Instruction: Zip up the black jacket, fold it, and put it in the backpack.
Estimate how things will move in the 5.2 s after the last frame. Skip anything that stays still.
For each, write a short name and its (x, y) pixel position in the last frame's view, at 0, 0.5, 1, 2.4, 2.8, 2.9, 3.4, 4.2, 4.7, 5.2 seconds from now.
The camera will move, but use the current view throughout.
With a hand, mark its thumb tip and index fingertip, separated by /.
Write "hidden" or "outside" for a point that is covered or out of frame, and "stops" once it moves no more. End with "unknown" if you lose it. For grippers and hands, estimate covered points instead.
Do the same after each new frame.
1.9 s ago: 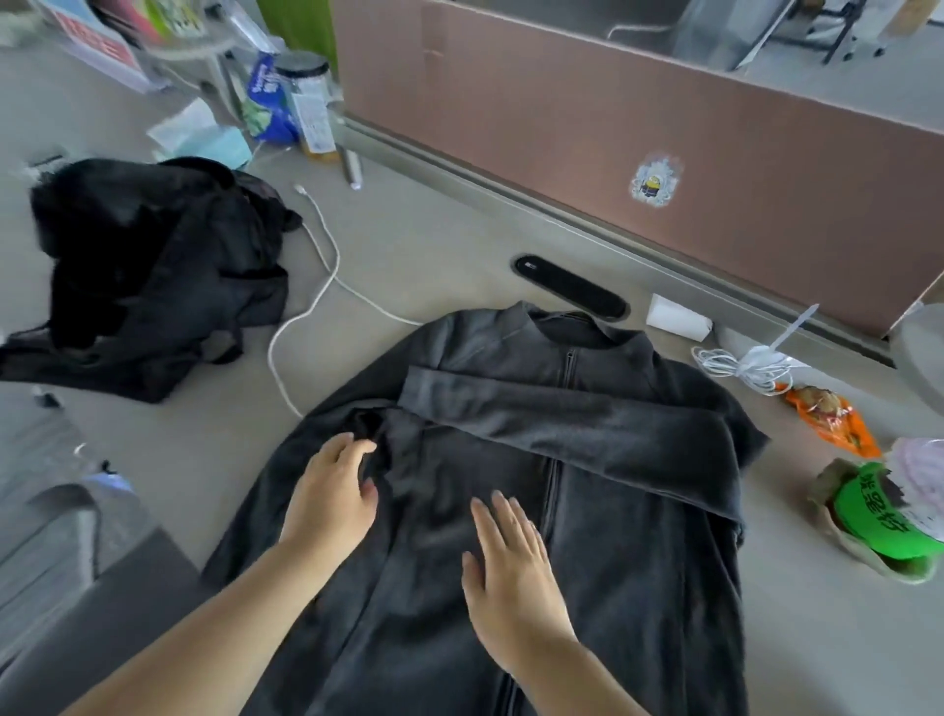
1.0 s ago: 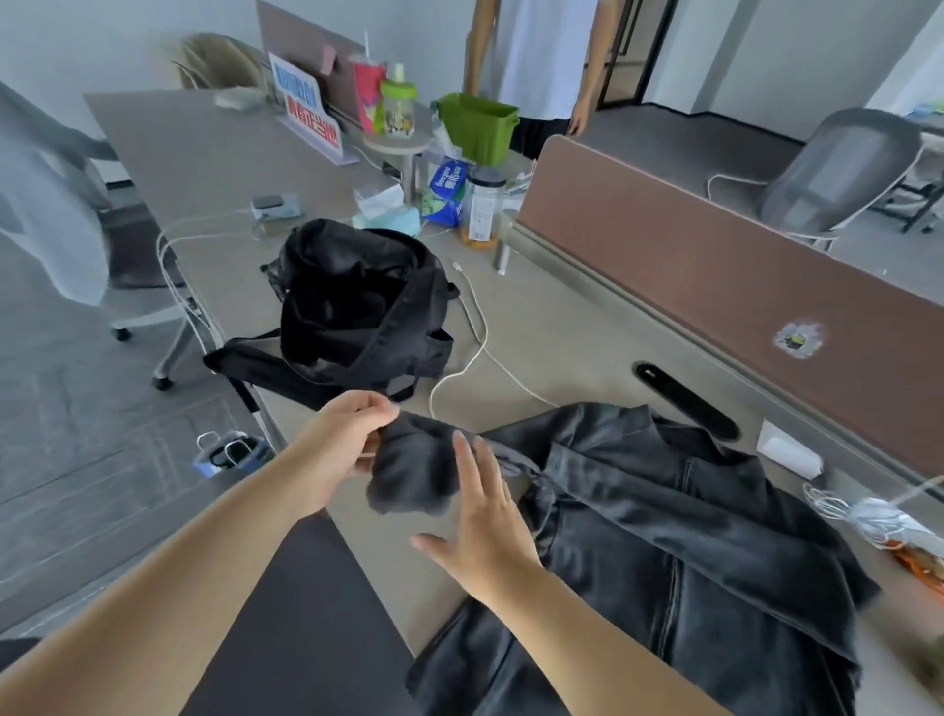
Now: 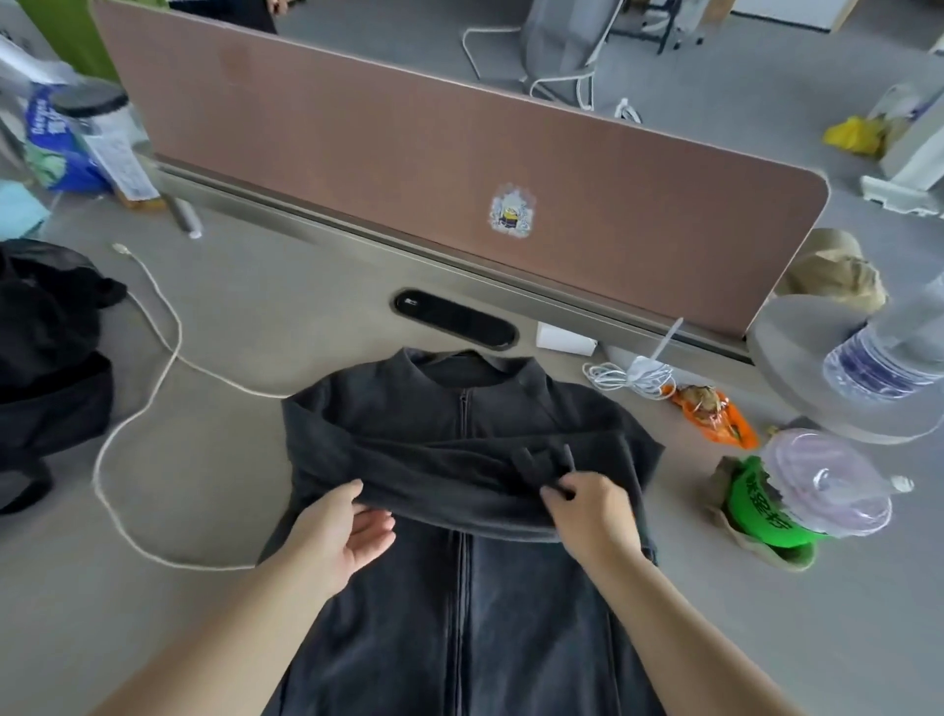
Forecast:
black zip jacket: (465, 531) (464, 541) (465, 531) (455, 610) (470, 540) (470, 534) (456, 630) (461, 481) (471, 482) (497, 478)
left hand: (365, 482)/(380, 503) (377, 480)/(387, 501) (366, 472)/(369, 453) (129, 654)/(170, 627) (296, 588)/(282, 604) (298, 586)/(284, 600) (221, 683)/(213, 687) (416, 473)/(398, 431) (412, 448)/(413, 416) (484, 436)/(448, 418)
right hand: (546, 475)/(557, 481) (605, 469)/(620, 476) (617, 483)/(628, 480) (750, 683)/(739, 710) (670, 644)/(690, 660) (641, 630)/(661, 652) (716, 700)/(710, 709) (503, 482)/(524, 433) (549, 532)/(530, 519) (490, 538)/(482, 532)

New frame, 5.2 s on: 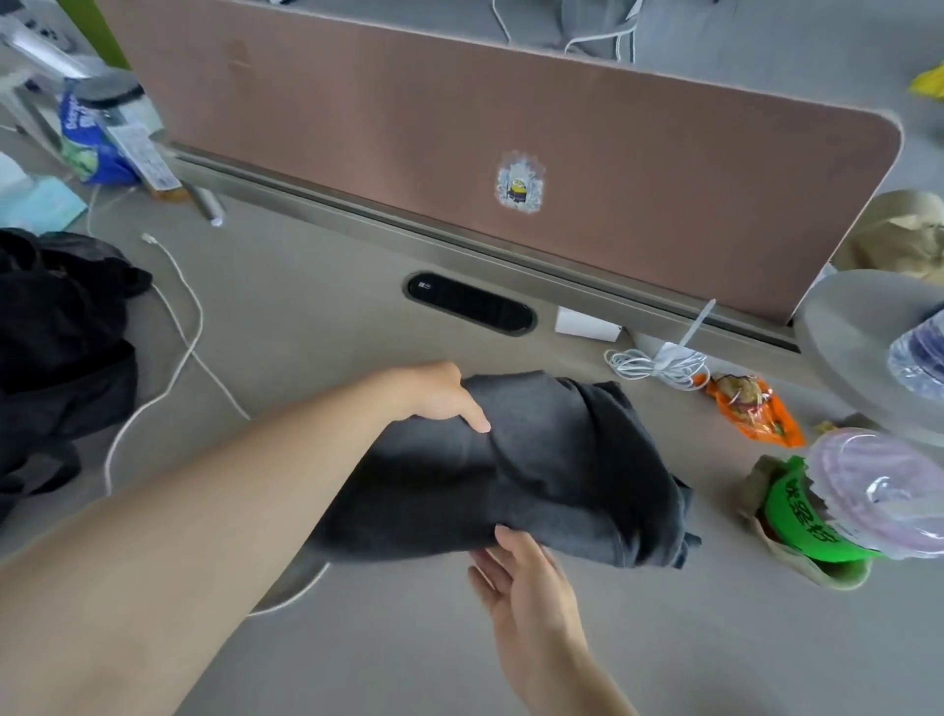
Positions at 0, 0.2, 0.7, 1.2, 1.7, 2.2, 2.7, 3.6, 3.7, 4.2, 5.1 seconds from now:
black zip jacket: (501, 472) (465, 463) (498, 257) (458, 707) (441, 707) (432, 695) (430, 691) hidden hidden hidden hidden
left hand: (490, 427)/(453, 407) (475, 362)/(468, 369) (345, 97)/(387, 117) (368, 702)/outside (316, 641)/(341, 676) (321, 652)/(318, 664) (334, 645)/(343, 638) unknown
right hand: (491, 535)/(484, 529) (573, 495)/(575, 501) (685, 206)/(672, 191) (562, 708)/outside (536, 620)/(542, 625) (505, 598)/(512, 583) (488, 634)/(489, 620) unknown

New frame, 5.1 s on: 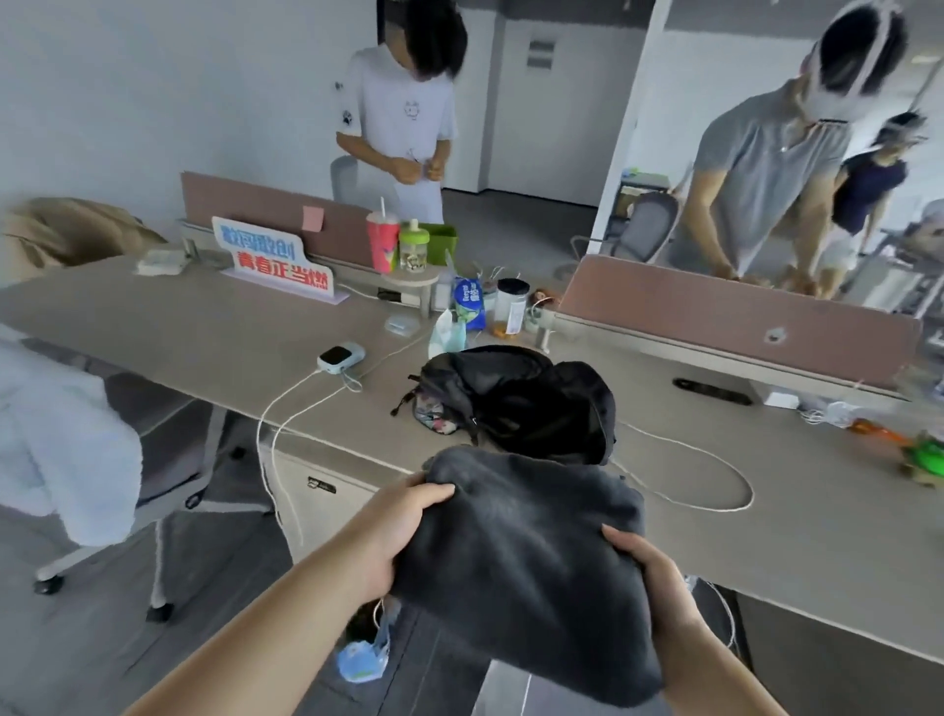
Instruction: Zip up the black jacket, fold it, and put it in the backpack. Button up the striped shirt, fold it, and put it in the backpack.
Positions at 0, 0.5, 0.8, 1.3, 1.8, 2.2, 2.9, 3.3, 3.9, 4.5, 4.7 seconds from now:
black zip jacket: (531, 568) (460, 498) (502, 432) (546, 409) (554, 414) (575, 411) (577, 400) (563, 394) (555, 370) (554, 402) (571, 377)
black backpack: (516, 402) (516, 402) (516, 402) (516, 402) (520, 385) (536, 400) (563, 385) (569, 397) (571, 403) (558, 410) (558, 410)
left hand: (454, 487)/(467, 478) (431, 430)/(446, 428) (474, 385)/(487, 384) (540, 390)/(543, 373) (576, 412)/(569, 414) (583, 394)/(583, 395) (537, 327)/(546, 328) (538, 332)/(545, 333) (541, 332)/(553, 328) (540, 317)/(543, 298) (584, 381)/(590, 377)
right hand: (594, 533)/(568, 542) (516, 490)/(494, 490) (544, 424)/(529, 438) (579, 413)/(592, 410) (605, 366)/(609, 368) (635, 341)/(632, 335) (552, 403)/(558, 397) (519, 385)/(523, 390) (541, 375)/(552, 375) (566, 394)/(566, 401) (574, 412)/(583, 422)

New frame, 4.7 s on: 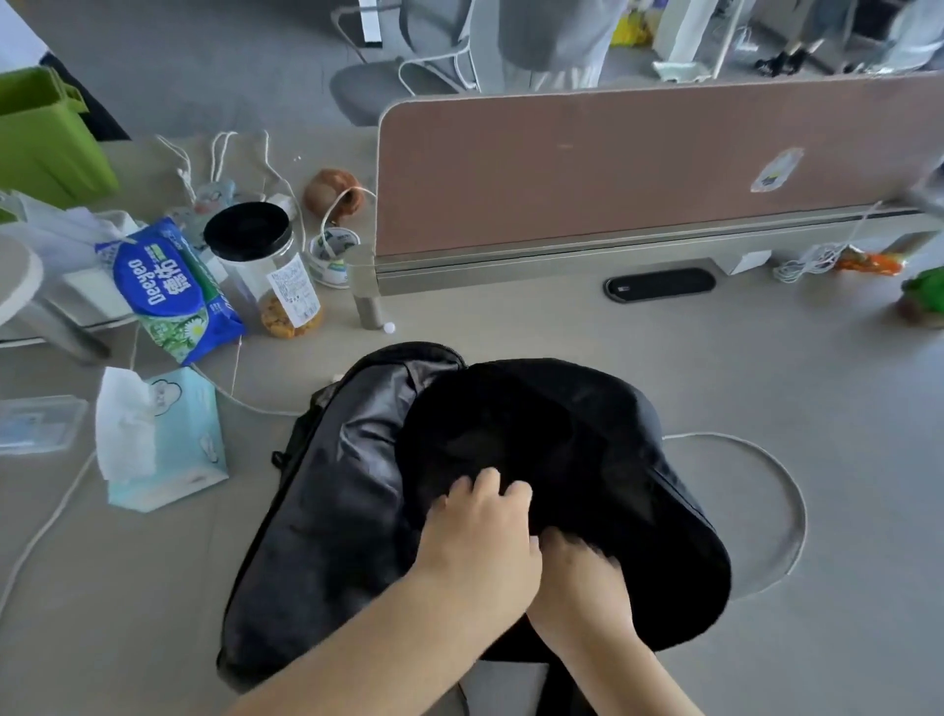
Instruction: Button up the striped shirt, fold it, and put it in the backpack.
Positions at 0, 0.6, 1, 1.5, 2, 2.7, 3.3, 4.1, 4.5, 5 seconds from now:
black zip jacket: (479, 465) (472, 495) hidden hidden hidden hidden hidden hidden hidden hidden
left hand: (530, 520)/(528, 475) (528, 573)/(518, 519) outside unknown
right hand: (519, 544)/(538, 537) outside unknown

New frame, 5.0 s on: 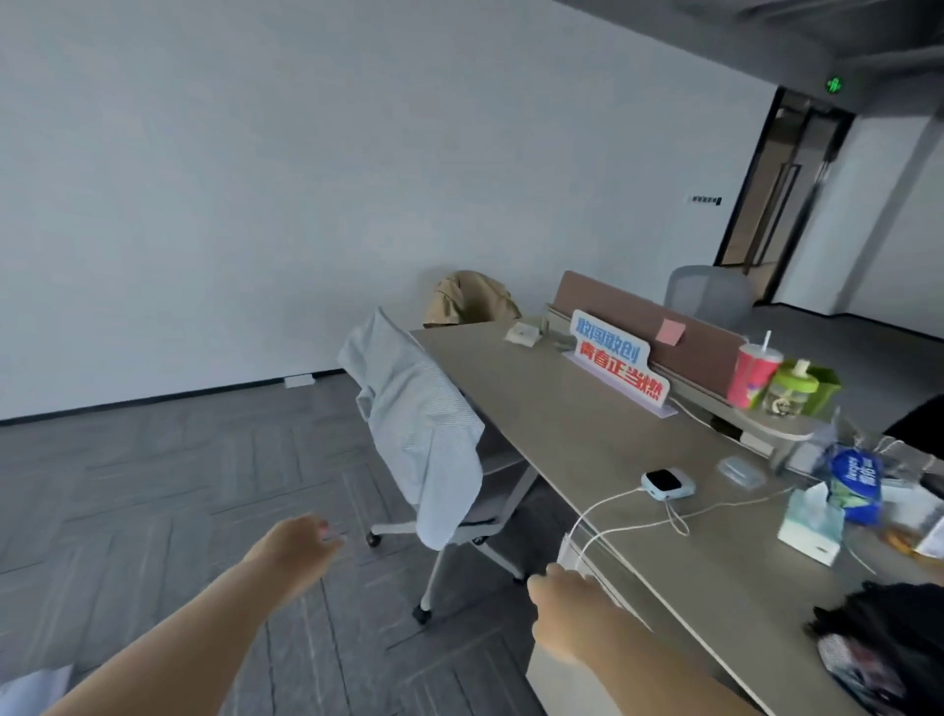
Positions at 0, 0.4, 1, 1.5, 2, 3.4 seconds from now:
striped shirt: (416, 421) (416, 421) (416, 421) (393, 409) (384, 406) (258, 271)
left hand: (332, 528)/(326, 529) (380, 403)/(372, 401) (406, 319)/(399, 312) (386, 325)/(386, 315) (373, 324)/(380, 313) (261, 170)/(251, 163)
right hand: (549, 611)/(544, 609) (503, 428)/(504, 433) (435, 368)/(436, 380) (411, 374)/(418, 394) (397, 377)/(399, 391) (285, 150)/(281, 152)

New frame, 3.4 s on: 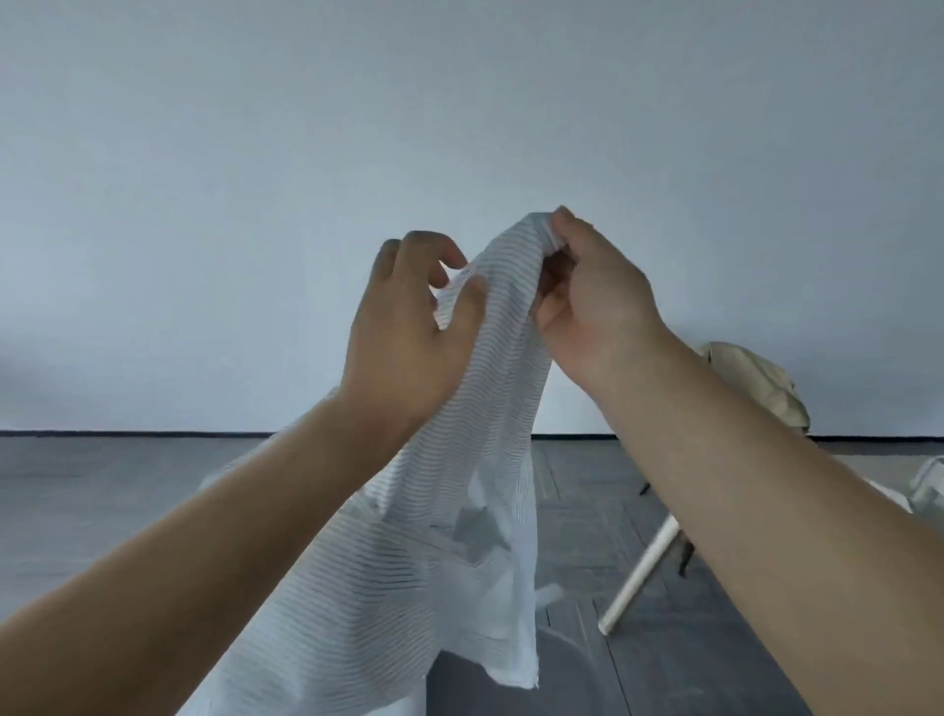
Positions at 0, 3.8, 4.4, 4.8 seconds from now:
striped shirt: (435, 502) outside outside outside
left hand: (483, 279)/(461, 259) outside unknown

